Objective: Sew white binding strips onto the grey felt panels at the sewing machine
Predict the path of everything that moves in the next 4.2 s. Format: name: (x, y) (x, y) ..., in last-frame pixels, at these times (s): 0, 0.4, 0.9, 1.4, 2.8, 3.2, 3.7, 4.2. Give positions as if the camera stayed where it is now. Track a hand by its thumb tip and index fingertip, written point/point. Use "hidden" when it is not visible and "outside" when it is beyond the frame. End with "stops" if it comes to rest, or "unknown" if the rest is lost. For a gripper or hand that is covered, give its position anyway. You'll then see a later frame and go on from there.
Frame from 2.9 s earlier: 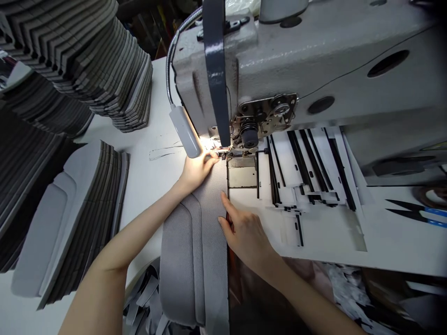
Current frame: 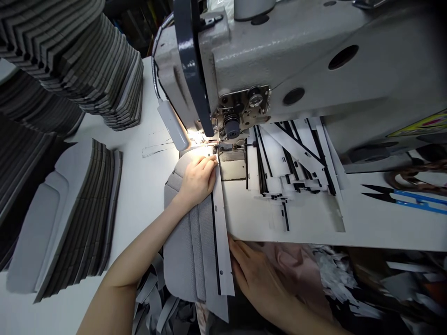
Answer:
small grey stitched felt panel: (192, 231) (193, 231) (192, 225) (191, 219) (185, 192) (186, 182) (184, 171) (184, 165)
white binding strip with black edge: (221, 223) (221, 218) (219, 215) (219, 211) (214, 187) (215, 177) (215, 166) (215, 161)
left hand: (214, 169)/(218, 169) (212, 192)/(222, 178) (211, 197)/(222, 182) (215, 194)/(225, 178) (213, 178)/(222, 170) (211, 168)/(221, 162) (212, 178)/(221, 168) (214, 175)/(222, 168)
right hand: (238, 256)/(216, 239) (233, 261)/(230, 225) (229, 270)/(225, 230) (229, 263)/(229, 227) (217, 233)/(217, 205) (218, 221)/(217, 195) (218, 206)/(216, 184) (221, 194)/(218, 183)

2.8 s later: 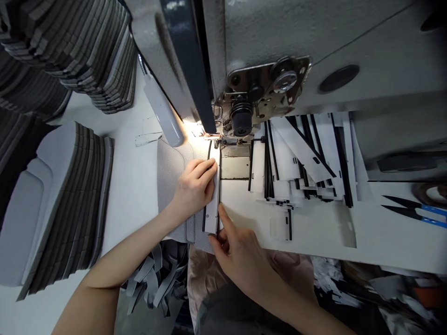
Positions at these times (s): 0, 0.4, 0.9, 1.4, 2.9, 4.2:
small grey stitched felt panel: (180, 191) (182, 179) (180, 166) (180, 160) (194, 139) (180, 136)
white binding strip with black edge: (212, 186) (214, 175) (215, 162) (215, 156) (214, 147) hidden
left hand: (212, 177)/(223, 167) (211, 165)/(223, 158) (211, 176)/(222, 166) (214, 173)/(223, 166) (208, 156)/(215, 155) (208, 151)/(212, 152)
right hand: (213, 236)/(215, 205) (215, 223)/(216, 193) (216, 207)/(215, 181) (220, 194)/(217, 180) (227, 164)/(218, 161) (223, 171)/(218, 165)

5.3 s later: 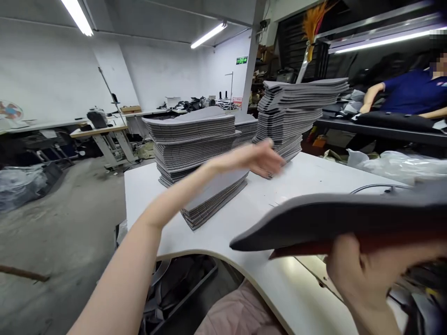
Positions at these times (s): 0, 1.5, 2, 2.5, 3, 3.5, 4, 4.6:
large grey felt panel with black backing: (190, 117) (279, 279) (286, 268) (294, 260) (297, 262) (292, 285) (294, 298) (298, 293)
white binding strip with black edge: hidden hidden hidden hidden hidden hidden outside (355, 332)
orange strip: (349, 249) (291, 316) (301, 307) (303, 299) (311, 299) hidden hidden hidden
left hand: (254, 135)/(257, 144) (320, 252)/(316, 249) (324, 250)/(315, 248) (332, 248)/(317, 245) (329, 256)/(333, 255) (331, 261)/(339, 270) (326, 265)/(340, 275) (326, 261)/(345, 266)
right hand: (339, 215)/(446, 197) (324, 302)/(299, 278) (328, 289)/(308, 284) (335, 281)/(321, 289) (334, 281)/(317, 283) (329, 282)/(315, 283) outside outside

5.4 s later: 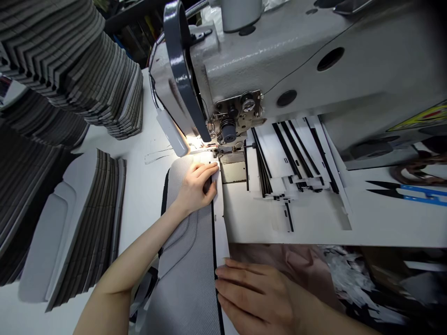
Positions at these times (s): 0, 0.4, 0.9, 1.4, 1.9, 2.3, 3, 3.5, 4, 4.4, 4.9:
large grey felt panel with black backing: (187, 253) (187, 252) (189, 251) (187, 245) (185, 235) (188, 221) (187, 201) (187, 190) (182, 178) (180, 172) (179, 173)
white binding strip with black edge: (220, 240) (221, 243) (223, 244) (221, 228) (219, 215) (219, 201) (219, 186) (218, 180) (217, 175) (217, 169) (215, 165)
left hand: (214, 181)/(221, 170) (211, 184)/(221, 174) (214, 183)/(224, 173) (214, 174)/(221, 172) (217, 168)/(218, 172) (216, 175)/(222, 174) (217, 174)/(221, 174) (217, 171)/(216, 175) (213, 166)/(215, 170) (214, 162)/(214, 169) (213, 178)/(219, 180)
right hand: (225, 297)/(218, 307) (231, 245)/(223, 203) (230, 244)/(226, 204) (229, 237)/(222, 199) (223, 228)/(221, 195) (225, 214)/(220, 189) (228, 215)/(222, 189) (221, 214)/(228, 181) (220, 197)/(227, 165) (219, 185)/(228, 153) (223, 186)/(229, 156)

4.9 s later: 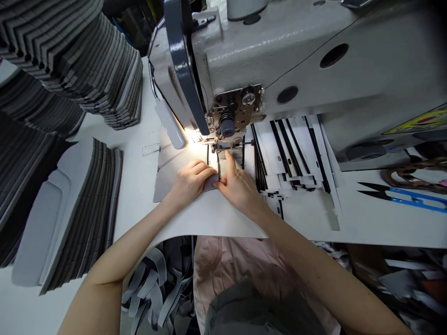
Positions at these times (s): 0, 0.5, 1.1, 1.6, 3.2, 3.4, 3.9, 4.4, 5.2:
large grey felt panel with black backing: (176, 166) (176, 166) (175, 159) (173, 153) hidden hidden hidden hidden hidden
white binding strip with black edge: (213, 160) (212, 160) (212, 153) (211, 149) hidden hidden hidden hidden hidden
left hand: (210, 172)/(216, 174) (206, 178)/(219, 176) (206, 163)/(216, 161) (203, 161)/(213, 160) unknown
right hand: (219, 181)/(227, 151) (226, 190)/(218, 191) (230, 183)/(214, 172) (226, 170)/(214, 157) (220, 190)/(219, 190) (225, 199)/(223, 198) (282, 253)/(274, 229) unknown

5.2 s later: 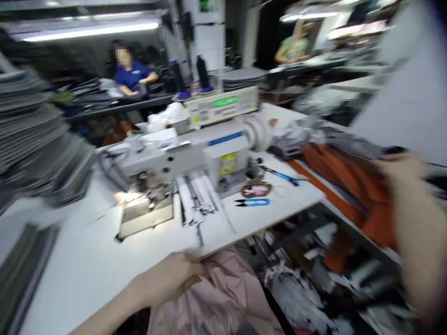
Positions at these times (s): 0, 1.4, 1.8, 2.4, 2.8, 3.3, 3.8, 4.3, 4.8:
orange strip: hidden hidden (120, 270) (117, 229) (134, 216) (143, 245) (156, 287) (153, 285) (155, 272)
small grey stitched felt panel: hidden outside outside (104, 307) (108, 312) (109, 285) (116, 271) (116, 270) (119, 273)
left hand: (200, 277)/(212, 286) outside outside (108, 226)/(119, 217) (138, 219)/(141, 214) (141, 218)/(141, 215) (151, 211)/(145, 209) (146, 219)/(154, 217) (143, 223)/(152, 217)

